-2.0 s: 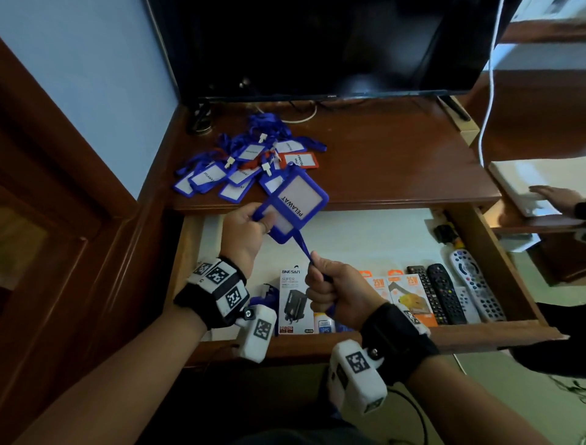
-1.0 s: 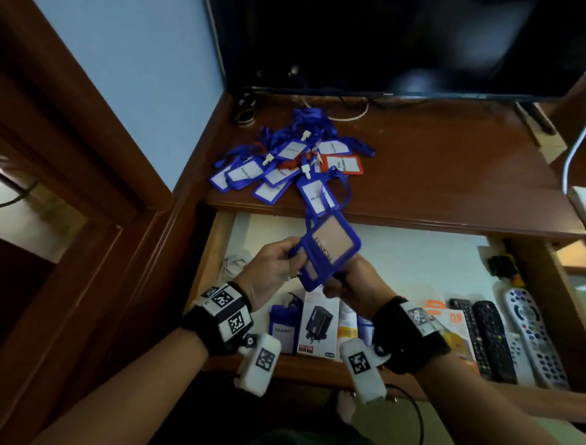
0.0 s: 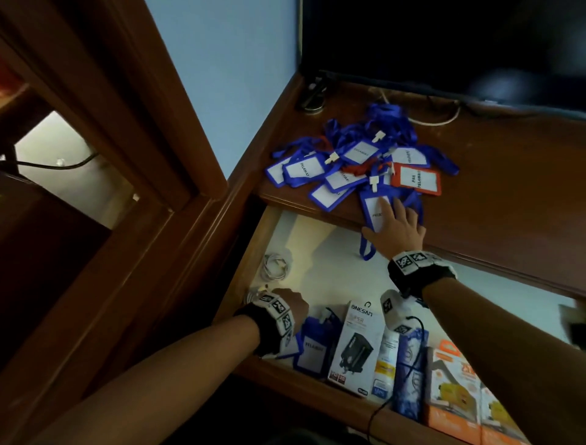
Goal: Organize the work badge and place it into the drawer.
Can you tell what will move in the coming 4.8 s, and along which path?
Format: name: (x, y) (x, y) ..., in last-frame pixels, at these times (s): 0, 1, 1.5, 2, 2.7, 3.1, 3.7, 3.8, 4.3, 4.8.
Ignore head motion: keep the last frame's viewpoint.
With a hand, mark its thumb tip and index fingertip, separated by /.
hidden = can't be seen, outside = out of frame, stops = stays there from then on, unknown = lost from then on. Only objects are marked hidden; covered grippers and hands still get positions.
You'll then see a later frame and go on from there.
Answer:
blue badge with lanyard: (377, 210) (447, 212) (499, 185) outside outside (560, 348) outside (579, 311) outside (556, 359)
left hand: (290, 317)/(283, 319) (296, 323)/(300, 303) (378, 258)/(385, 224) (392, 241)/(411, 209) outside (568, 317)/(575, 302) (569, 279)/(565, 256) (556, 274)/(551, 255) (534, 326)/(538, 302) (517, 350)/(522, 342)
right hand: (363, 230)/(384, 199) (446, 216)/(441, 200) (500, 179)/(488, 175) outside outside outside outside/(559, 334) (562, 331)/(577, 350) outside (573, 361)/outside

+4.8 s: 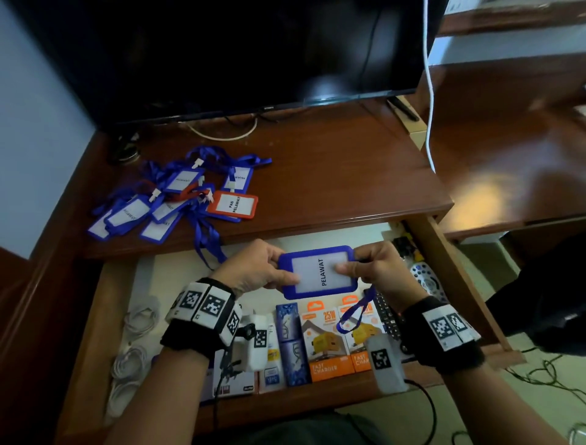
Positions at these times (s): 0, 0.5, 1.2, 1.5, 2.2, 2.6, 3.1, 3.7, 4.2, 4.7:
blue badge with lanyard: (318, 272) (300, 238) (330, 279) (331, 276) (268, 218) (285, 250) (313, 265) (268, 187) (190, 261) (146, 375)
left hand: (299, 279)/(301, 272) (280, 249)/(282, 244) (311, 277)/(312, 271) (303, 272)/(310, 260) (253, 235)/(253, 224) (274, 253)/(272, 250) (291, 252)/(301, 244) (245, 196)/(257, 189) (178, 268)/(184, 257) (168, 347)/(163, 345)
right hand: (332, 267)/(350, 280) (338, 256)/(348, 276) (341, 216)/(335, 228) (356, 233)/(356, 247) (293, 263)/(307, 279) (287, 250)/(299, 268) (309, 233)/(319, 250) (269, 227)/(269, 225) (219, 269)/(218, 279) (229, 217)/(255, 190)

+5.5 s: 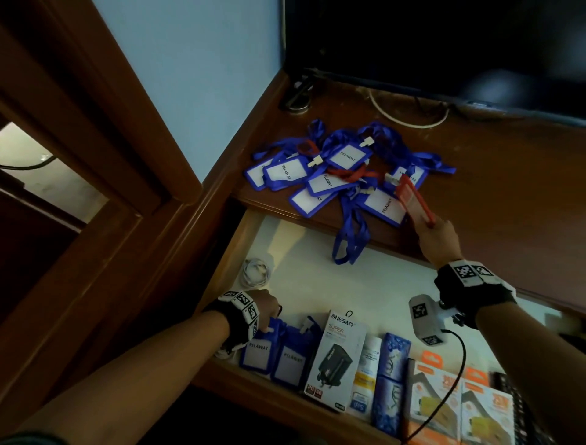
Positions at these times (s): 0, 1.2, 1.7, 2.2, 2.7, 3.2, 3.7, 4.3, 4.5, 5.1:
red badge with lanyard: (415, 202) (575, 249) outside (537, 332) (463, 352) (427, 356) (372, 293) (395, 324) (393, 329) (388, 340)
left hand: (270, 330)/(259, 324) (417, 199)/(410, 196) (376, 226)/(381, 207) (508, 306)/(509, 320) (460, 338)/(459, 313) (427, 341)/(432, 305) (361, 280)/(350, 242) (358, 283)/(356, 270) (359, 296)/(359, 294) (360, 320)/(363, 320)
right hand: (414, 213)/(413, 224) (566, 263)/(542, 256) outside (526, 341)/(502, 332) (525, 323)/(502, 311) (463, 293)/(422, 293) (381, 300)/(375, 296) (400, 311)/(403, 313) (397, 315)/(401, 315) (406, 323)/(389, 328)

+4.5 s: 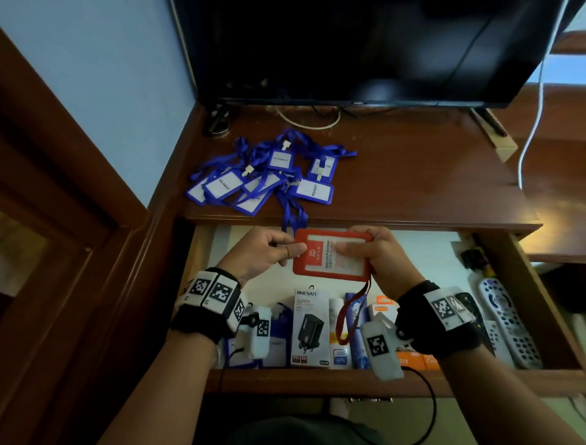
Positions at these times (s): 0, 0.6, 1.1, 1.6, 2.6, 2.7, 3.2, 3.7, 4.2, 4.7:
red badge with lanyard: (332, 254) (337, 263) (305, 214) (336, 288) (300, 232) (299, 235) (310, 308) (339, 247) (321, 208) (266, 258)
left hand: (305, 245)/(305, 245) (311, 265)/(314, 266) (286, 227)/(286, 226) (318, 284)/(312, 285) (282, 236)/(281, 232) (282, 240)/(278, 238) (296, 299)/(292, 296) (293, 256)/(301, 245) (280, 236)/(289, 231) (256, 273)/(254, 276)
right hand: (334, 247)/(337, 246) (340, 247)/(333, 262) (337, 253)/(343, 269) (335, 253)/(340, 264) (303, 257)/(304, 276) (301, 267)/(300, 284) (301, 282)/(315, 295) (312, 239)/(299, 247) (294, 242)/(293, 252) (316, 211)/(309, 210)

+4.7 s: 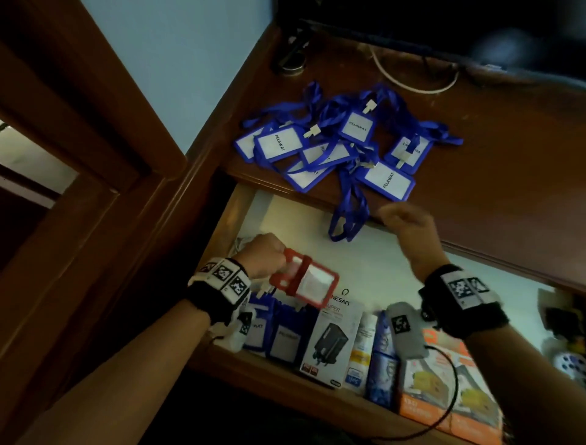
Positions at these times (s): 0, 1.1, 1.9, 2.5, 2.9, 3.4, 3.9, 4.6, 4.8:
red badge with lanyard: (305, 278) (292, 341) (295, 345) stops
blue badge with lanyard: (385, 181) (412, 220) outside outside (489, 334) (416, 342) (361, 352) (362, 311) (390, 332)
left hand: (289, 266)/(286, 270) (319, 303)/(320, 283) (371, 232)/(388, 198) (456, 249)/(451, 241) (499, 293)/(496, 290) (438, 319)/(427, 312) (388, 329)/(388, 325) (363, 289)/(371, 281) (379, 301)/(374, 257)
right hand: (385, 216)/(377, 214) (434, 237)/(435, 237) outside outside (492, 375)/(492, 320) (452, 334)/(458, 288) (438, 303)/(446, 333) (379, 315)/(367, 312) (403, 330)/(391, 337)

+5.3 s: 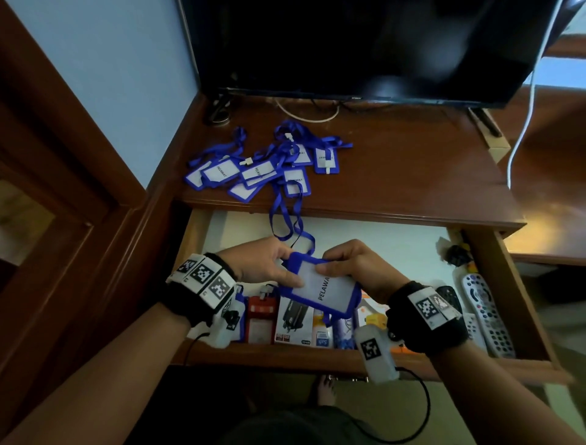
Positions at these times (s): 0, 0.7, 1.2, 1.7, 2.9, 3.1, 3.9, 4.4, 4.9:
blue badge with lanyard: (320, 286) (263, 212) (310, 312) (309, 217) (306, 292) (309, 281) (305, 231) (249, 292) (257, 319)
left hand: (304, 282)/(307, 273) (252, 223)/(250, 220) (286, 308)/(288, 300) (287, 234)/(292, 224) (290, 287)/(288, 284) (290, 268)/(295, 264) (288, 240)/(294, 236) (241, 278)/(231, 284) (261, 305)/(251, 301)
right hand: (316, 269)/(325, 280) (311, 268)/(308, 284) (311, 265)/(315, 275) (301, 256)/(301, 255) (297, 264)/(308, 274) (301, 249)/(308, 267) (309, 254)/(306, 267) (322, 203)/(317, 204) (298, 185)/(311, 185)

